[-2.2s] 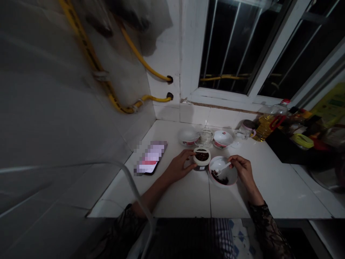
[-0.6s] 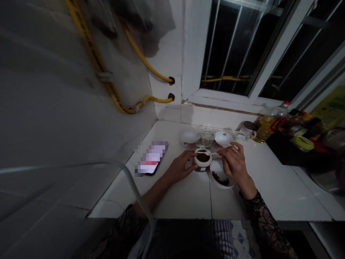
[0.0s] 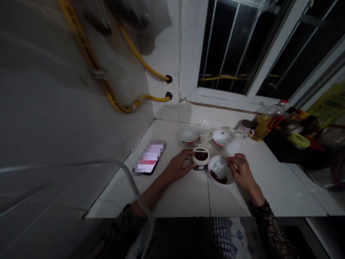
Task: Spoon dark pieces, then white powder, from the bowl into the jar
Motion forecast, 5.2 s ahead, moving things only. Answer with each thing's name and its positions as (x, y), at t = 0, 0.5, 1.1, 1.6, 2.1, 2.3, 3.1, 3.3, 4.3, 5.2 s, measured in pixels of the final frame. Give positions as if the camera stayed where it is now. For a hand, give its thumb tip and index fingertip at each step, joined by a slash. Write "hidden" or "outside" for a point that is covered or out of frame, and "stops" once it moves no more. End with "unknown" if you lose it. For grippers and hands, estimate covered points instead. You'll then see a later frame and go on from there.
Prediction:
small white plastic spoon: (223, 165) (222, 168) (223, 160) (210, 151) (226, 162) (228, 168) (224, 164) (224, 164) (214, 151) (221, 168)
right hand: (229, 162)/(224, 163) (228, 161)/(226, 164) (232, 155)/(230, 156) (217, 149)/(211, 151) (235, 157)/(229, 159) (235, 164)/(230, 167) (233, 159)/(231, 161) (233, 159)/(230, 161) (222, 153)/(215, 152) (228, 162)/(225, 164)

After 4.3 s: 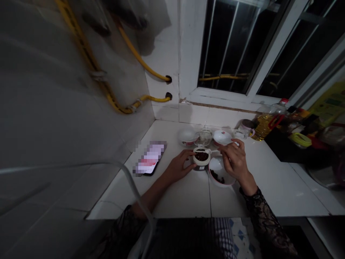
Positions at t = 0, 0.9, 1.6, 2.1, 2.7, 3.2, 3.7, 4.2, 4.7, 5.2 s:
small white plastic spoon: (215, 151) (222, 169) (225, 164) (219, 150) (213, 150) (226, 158) (224, 164) (224, 168) (222, 168) (225, 161)
left hand: (194, 164)/(196, 155) (194, 164)/(196, 155) (194, 164)/(196, 155) (194, 164)/(196, 155) (195, 165)/(198, 150) (198, 165)/(201, 152) (198, 165)/(201, 152) (197, 166)/(199, 148) (197, 166)/(197, 147) (197, 166)/(196, 150)
right hand: (223, 153)/(216, 152) (229, 162)/(226, 164) (234, 159)/(232, 160) (230, 145)/(227, 146) (223, 148)/(217, 149) (236, 155)/(232, 156) (228, 160)/(223, 160) (230, 163)/(226, 164) (229, 163)/(226, 164) (234, 155)/(232, 156)

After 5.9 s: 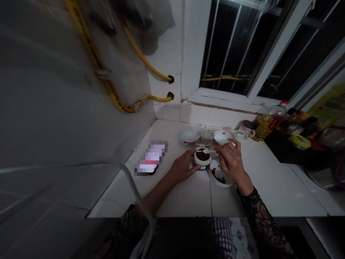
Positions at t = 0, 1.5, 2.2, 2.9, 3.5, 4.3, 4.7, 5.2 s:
small white plastic spoon: (212, 151) (229, 166) (222, 168) (222, 151) (221, 154) (222, 170) (230, 168) (232, 166)
left hand: (198, 165)/(197, 151) (198, 166)/(197, 151) (198, 165)/(197, 151) (198, 166)/(198, 151) (198, 166)/(198, 151) (198, 166)/(197, 151) (195, 165)/(190, 148) (216, 185)/(207, 171)
right hand: (221, 152)/(213, 152) (236, 165)/(231, 165) (229, 163)/(226, 165) (234, 149)/(230, 150) (231, 155)/(225, 155) (229, 167)/(222, 169) (240, 169)/(235, 167) (241, 173)/(237, 170)

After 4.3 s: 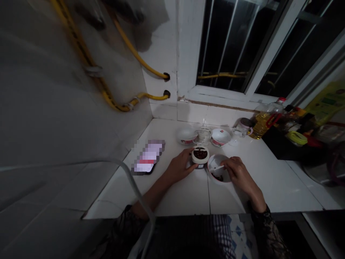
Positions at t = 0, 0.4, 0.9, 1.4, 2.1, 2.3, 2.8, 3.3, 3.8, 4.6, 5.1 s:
small white plastic spoon: (219, 168) (227, 166) (229, 164) (229, 174) (237, 179) (230, 182) (227, 178) (230, 173) (215, 151) (217, 153) (232, 177)
white bowl with red pattern: (220, 169) (220, 169) (220, 169) (224, 173) (226, 176) (225, 176) (225, 175) (225, 175) (223, 174) (222, 175) (227, 179)
left hand: (196, 164)/(195, 149) (192, 164)/(188, 147) (214, 183)/(205, 169) (221, 177)/(212, 164) (223, 189)/(211, 161) (223, 189)/(212, 162) (222, 182)/(211, 163) (221, 181)/(212, 164) (221, 181)/(211, 164) (220, 181)/(211, 164) (221, 187)/(213, 164)
right hand: (227, 165)/(220, 167) (238, 166)/(233, 165) (239, 170)/(235, 167) (241, 178)/(236, 177) (247, 183)/(242, 180) (239, 183)/(234, 180) (238, 181)/(233, 179) (242, 178)/(238, 176) (224, 153)/(220, 152) (227, 160)/(221, 156) (242, 181)/(236, 179)

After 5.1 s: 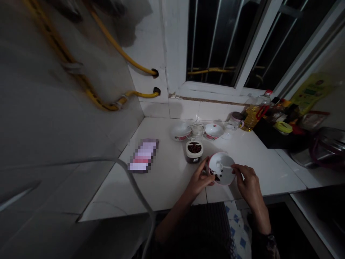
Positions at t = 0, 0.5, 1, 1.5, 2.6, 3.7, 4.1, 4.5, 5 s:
small white plastic spoon: (226, 167) (225, 175) (222, 170) (223, 167) (204, 144) (227, 169) (224, 174) (221, 170) (224, 162)
white bowl with red pattern: (222, 169) (222, 170) (221, 169) (219, 165) (215, 166) (222, 170) (222, 168) (221, 167) (220, 166)
right hand: (235, 170)/(230, 168) (233, 174)/(229, 175) (231, 171)/(228, 171) (233, 168)/(230, 168) (209, 145)/(202, 144) (236, 171)/(231, 169) (232, 173)/(230, 174) (230, 171)/(227, 171) (235, 165)/(232, 165)

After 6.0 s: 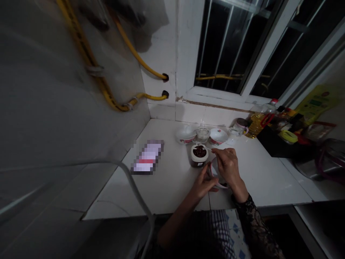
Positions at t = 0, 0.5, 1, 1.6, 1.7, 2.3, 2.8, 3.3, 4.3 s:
small white plastic spoon: (209, 149) (215, 152) (232, 170) (236, 178) (235, 179) (229, 176) (230, 172) (226, 158) (220, 153)
white bowl with red pattern: (218, 172) (222, 172) (226, 173) (229, 172) (230, 173) (228, 174) (224, 172) stops
left hand: (219, 179)/(211, 162) (220, 180)/(210, 161) (219, 182)/(212, 160) (222, 185)/(216, 160) (222, 185)/(218, 161) (223, 186)/(218, 162) (219, 179)/(209, 160) stops
right hand: (217, 154)/(210, 151) (227, 157)/(222, 154) (242, 176)/(237, 172) (249, 181)/(244, 180) (245, 180)/(241, 180) (235, 177)/(232, 176) (240, 175)/(237, 174) (236, 160)/(234, 160) (229, 159)/(223, 155)

